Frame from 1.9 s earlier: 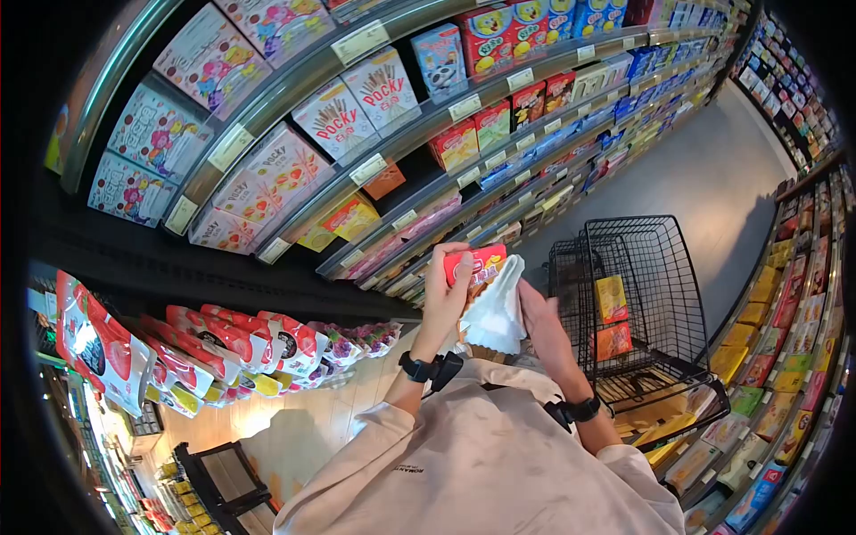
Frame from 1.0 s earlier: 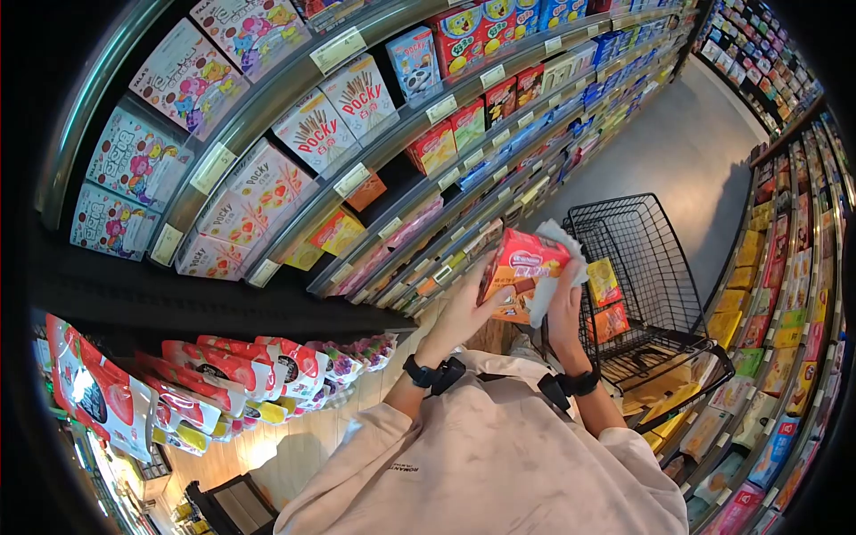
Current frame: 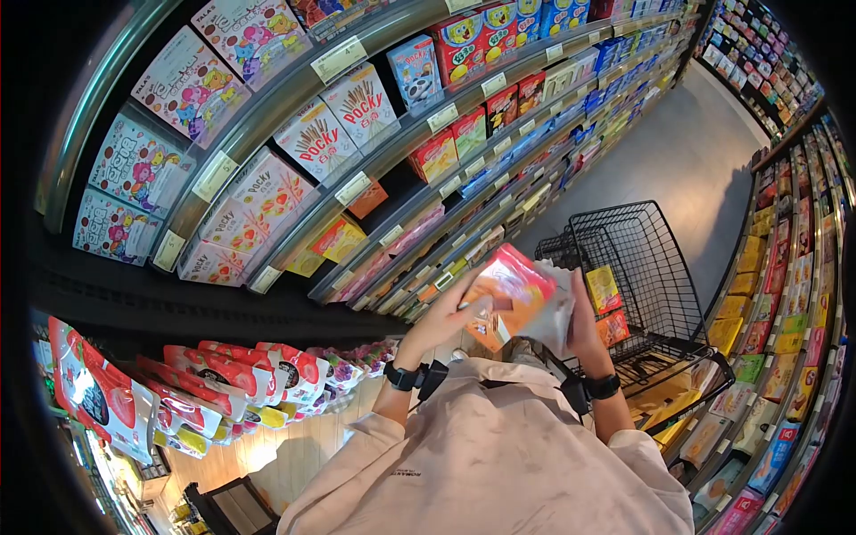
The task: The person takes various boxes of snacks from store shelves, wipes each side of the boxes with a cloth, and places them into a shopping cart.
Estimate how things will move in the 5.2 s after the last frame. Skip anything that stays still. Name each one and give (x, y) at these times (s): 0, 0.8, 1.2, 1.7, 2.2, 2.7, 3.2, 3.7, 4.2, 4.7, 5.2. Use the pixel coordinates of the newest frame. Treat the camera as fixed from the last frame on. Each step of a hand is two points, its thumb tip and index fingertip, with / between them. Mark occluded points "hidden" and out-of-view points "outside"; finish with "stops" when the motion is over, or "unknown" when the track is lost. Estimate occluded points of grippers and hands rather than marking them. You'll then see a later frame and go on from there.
orange and red wafer box: (506, 297) (507, 282) (489, 280) (489, 280) (468, 314) (524, 327) (604, 332) (662, 329) (638, 340) (619, 349) (625, 341)
white cleaning cloth: (552, 308) (534, 316) (539, 308) (508, 333) (488, 347) (546, 314) (627, 329) (673, 332) (653, 340) (634, 355) (635, 319)
yellow and red wafer box: (433, 156) (433, 156) (433, 156) (433, 156) (433, 156) (433, 156) (433, 156) (433, 156) (433, 156) (436, 154) (457, 169)
left hand: (492, 303)/(492, 269) (492, 284)/(485, 255) (486, 289)/(469, 255) (500, 310)/(474, 262) (474, 334)/(464, 285) (524, 344)/(522, 313) (598, 328)/(595, 308) (508, 287)/(506, 282) (439, 217)/(433, 213) (438, 162)/(420, 163) (463, 179)/(446, 167)
right hand: (573, 272)/(538, 271) (521, 308)/(520, 291) (550, 292)/(537, 284) (517, 308)/(504, 302) (495, 335)/(485, 330) (550, 333)/(542, 317) (611, 343)/(616, 319) (663, 331)/(674, 333) (641, 345)/(654, 345) (634, 355)/(647, 351) (639, 319)/(645, 312)

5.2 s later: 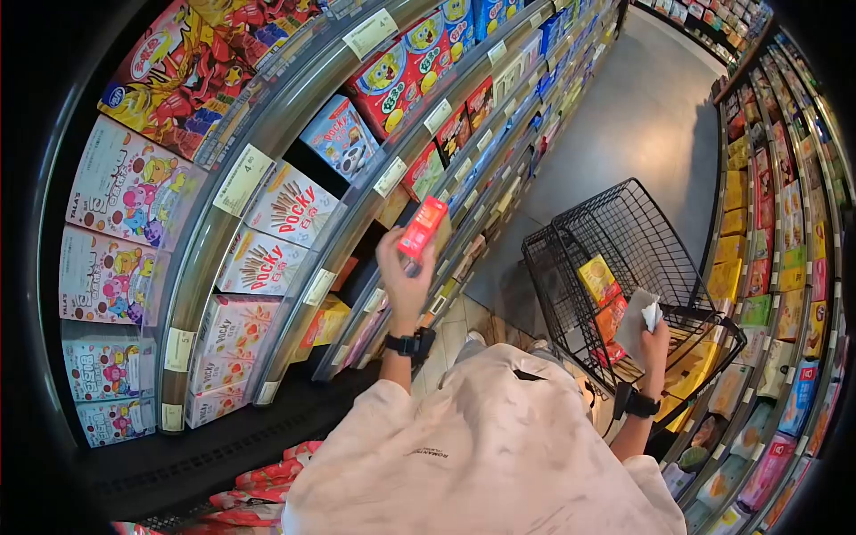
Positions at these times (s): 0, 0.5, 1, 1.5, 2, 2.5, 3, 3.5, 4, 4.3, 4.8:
white cleaning cloth: (639, 322) (597, 286) (598, 317) (581, 361) (574, 361) (592, 340) (604, 330) (592, 302) (596, 300) (601, 301) (606, 296)
yellow and red wafer box: (421, 230) (507, 255) (581, 278) (591, 293) (589, 305) (578, 279) (576, 276) (556, 287) (550, 279) (517, 270) (497, 259)
left hand: (431, 245)/(409, 237) (498, 237)/(495, 236) (573, 294)/(568, 249) (584, 321)/(573, 252) (575, 312)/(558, 251) (570, 304)/(546, 245) (558, 296)/(539, 247) (561, 277)/(550, 254) (559, 287)/(546, 246) (483, 250)/(543, 238) (472, 241)/(523, 232)
right hand: (643, 323)/(648, 313) (614, 293)/(610, 276) (606, 296)/(581, 281) (619, 306)/(589, 294) (627, 318)/(598, 309) (633, 300)/(612, 287) (638, 298)/(615, 282) (617, 301)/(586, 285) (597, 317)/(594, 288) (620, 300)/(614, 288) (638, 293)/(624, 280)

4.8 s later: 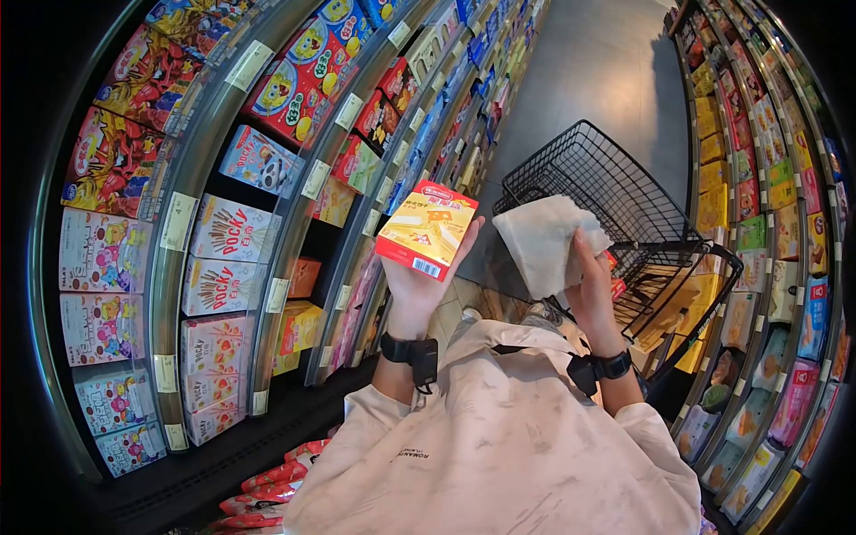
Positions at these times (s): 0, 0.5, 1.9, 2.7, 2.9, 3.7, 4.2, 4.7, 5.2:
white cleaning cloth: (548, 243) (542, 239) (517, 260) (543, 262) (554, 239) (537, 245) (519, 253) (571, 269) (673, 288)
yellow and red wafer box: (427, 230) (440, 231) (480, 243) (502, 244) (503, 249) (481, 256) (463, 280) (502, 264) (585, 208)
left hand: (388, 219)/(443, 197) (407, 208)/(444, 195) (472, 229)/(459, 211) (493, 250)/(481, 220) (494, 260)/(484, 221) (469, 258)/(465, 236) (448, 286)/(451, 254) (494, 271)/(487, 240) (584, 209)/(567, 183)
right hand: (582, 233)/(567, 222) (575, 231)/(564, 219) (518, 264)/(504, 253) (540, 259)/(531, 241) (564, 245)/(542, 226) (528, 295)/(523, 240) (483, 293)/(492, 262) (566, 273)/(569, 260) (686, 286)/(681, 283)

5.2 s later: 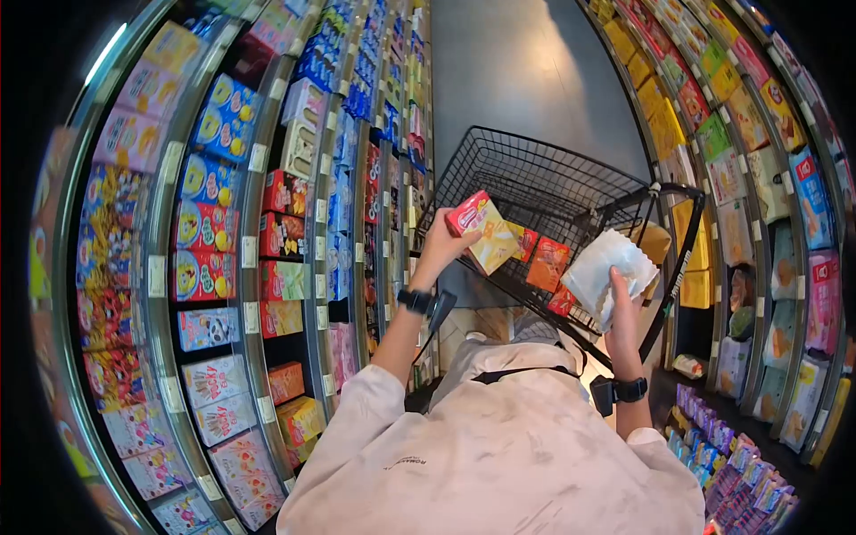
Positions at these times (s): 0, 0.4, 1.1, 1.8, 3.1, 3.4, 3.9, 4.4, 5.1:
white cleaning cloth: (607, 274) (627, 278) (581, 259) (483, 262) (427, 244) (423, 273) (455, 224) (434, 249) (450, 243)
yellow and red wafer box: (483, 233) (508, 227) (501, 236) stops
green and red wafer box: (282, 281) (282, 281) (282, 281) (280, 283) (419, 265) (408, 250) (423, 236) (402, 256) (399, 246)
left hand: (480, 235)/(458, 215) (503, 232)/(485, 218) (385, 237)/(384, 233) (284, 299)/(267, 300) (379, 251)/(380, 218) (364, 241)/(351, 208) (403, 267)/(381, 229) (367, 264)/(348, 232) (363, 264)/(339, 226)
right hand: (618, 269)/(619, 262) (638, 273)/(636, 267) (587, 253)/(590, 246) (485, 255)/(494, 245) (417, 242)/(422, 221) (412, 263)/(417, 236) (458, 207)/(455, 195) (421, 248)/(423, 222) (438, 236)/(438, 226)

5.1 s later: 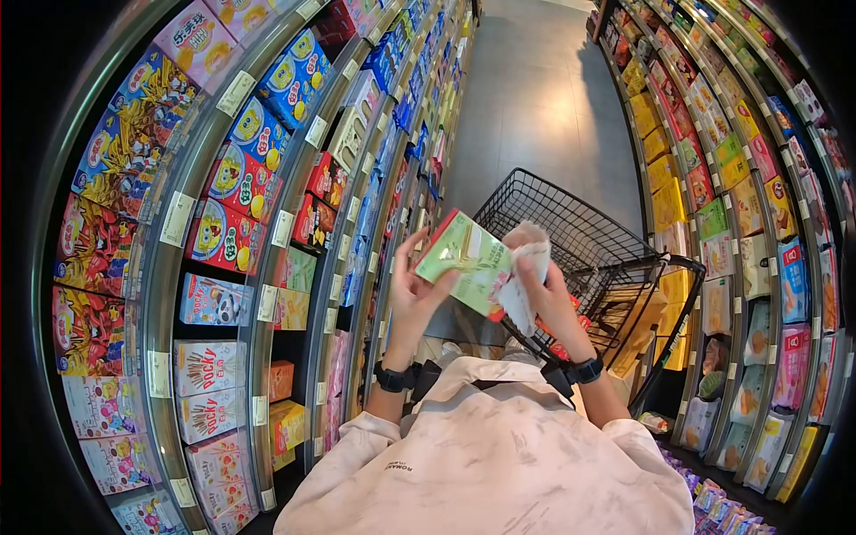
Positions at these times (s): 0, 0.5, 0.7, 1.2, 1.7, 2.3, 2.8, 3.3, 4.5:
white cleaning cloth: (524, 273) (514, 280) (536, 263) (524, 297) (541, 278) (532, 289) (520, 327) (515, 308) (514, 276)
green and red wafer box: (468, 265) (488, 292) (499, 277) (480, 310) (491, 294) (482, 298) (484, 320) (479, 302) (464, 291)
left hand: (457, 274)/(429, 230) (485, 283)/(461, 232) (493, 290)/(459, 229) (479, 313)/(485, 262) (495, 296)/(467, 239) (479, 299)/(461, 271) (483, 341)/(499, 296) (484, 284)/(454, 252) (478, 281)/(439, 235)
right hand: (518, 264)/(511, 255) (507, 272)/(502, 249) (539, 252)/(518, 251) (505, 305)/(503, 263) (531, 272)/(526, 263) (519, 303)/(525, 262) (503, 349)/(489, 309) (506, 283)/(494, 274) (524, 280)/(515, 265)

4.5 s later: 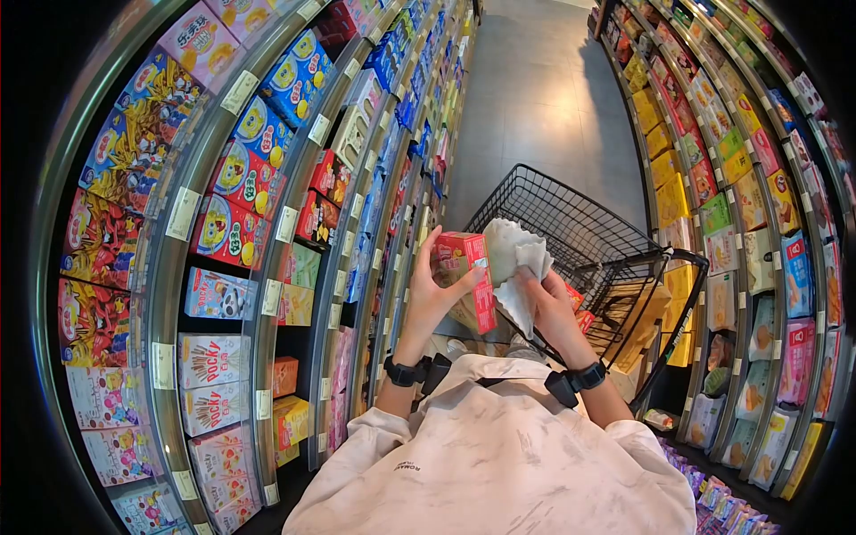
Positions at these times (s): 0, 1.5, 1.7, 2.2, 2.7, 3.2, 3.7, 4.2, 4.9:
white cleaning cloth: (515, 267) (542, 279) (542, 281) (530, 280) (550, 274) (535, 300) (542, 302) (643, 327) (640, 328)
green and red wafer box: (464, 281) (494, 273) (493, 271) (506, 282) (511, 276) (488, 266) (532, 256) (560, 261) (581, 296)
left hand: (478, 273)/(440, 228) (478, 279)/(456, 249) (482, 275)/(460, 244) (501, 296)/(503, 263) (510, 304)/(483, 242) (481, 280)/(467, 248) (519, 250)/(507, 233) (553, 257)/(544, 245) (563, 262)/(555, 268)
right hand: (525, 271)/(516, 258) (535, 261)/(529, 254) (544, 256)/(532, 245) (547, 255)/(524, 257) (537, 268)/(537, 255) (528, 297)/(521, 278) (552, 321)/(541, 304) (652, 326)/(643, 322) (652, 328)/(645, 324)

